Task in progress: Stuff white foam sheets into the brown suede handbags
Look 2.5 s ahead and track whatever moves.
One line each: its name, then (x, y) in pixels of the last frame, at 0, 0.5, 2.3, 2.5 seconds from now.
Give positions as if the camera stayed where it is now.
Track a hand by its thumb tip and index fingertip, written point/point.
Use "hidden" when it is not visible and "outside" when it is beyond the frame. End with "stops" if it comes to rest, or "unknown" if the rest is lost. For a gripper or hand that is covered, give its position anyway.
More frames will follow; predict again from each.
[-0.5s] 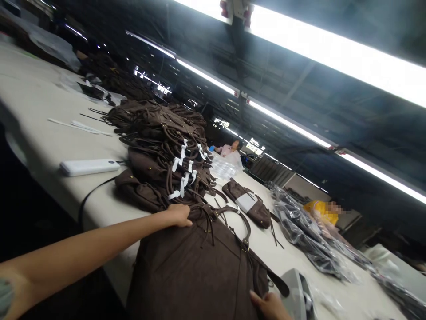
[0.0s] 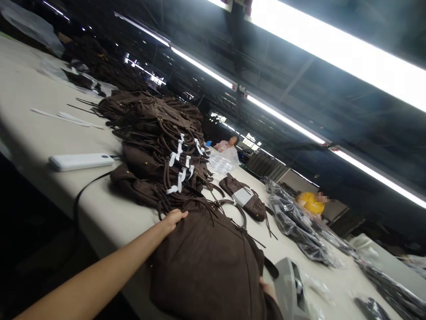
brown suede handbag: (210, 267) (219, 282) (223, 259) (227, 259)
left hand: (196, 210)/(194, 213) (179, 227)/(176, 231) (210, 247)/(200, 241) (211, 219)/(213, 222)

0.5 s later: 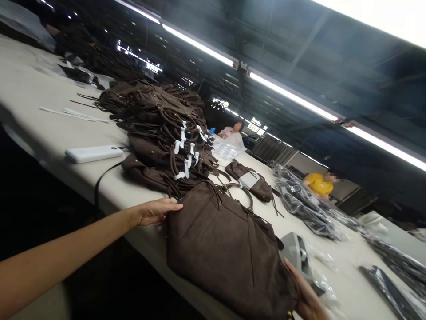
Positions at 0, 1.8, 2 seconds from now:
brown suede handbag: (226, 251) (229, 233) (233, 233)
left hand: (187, 206)/(185, 211) (216, 222)/(207, 218) (217, 200)/(219, 202)
right hand: (281, 255)/(271, 266) (268, 258)/(268, 261) (270, 244)/(264, 234)

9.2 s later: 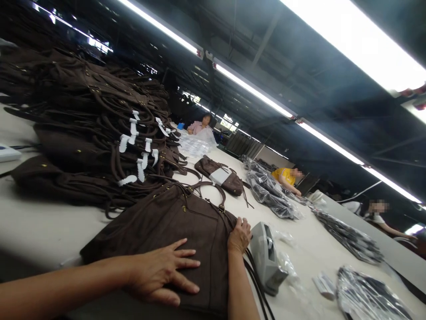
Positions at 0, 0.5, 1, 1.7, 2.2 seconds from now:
brown suede handbag: (170, 249) (187, 234) (184, 236) (184, 251) (188, 245)
left hand: (175, 311)/(200, 292) (164, 226)/(176, 209) (147, 200)/(141, 204) (172, 210)/(175, 197) (170, 205)/(169, 190)
right hand: (239, 226)/(237, 220) (226, 231)/(229, 225) (227, 229)/(232, 218) (229, 227)/(235, 222) (230, 235)/(237, 228)

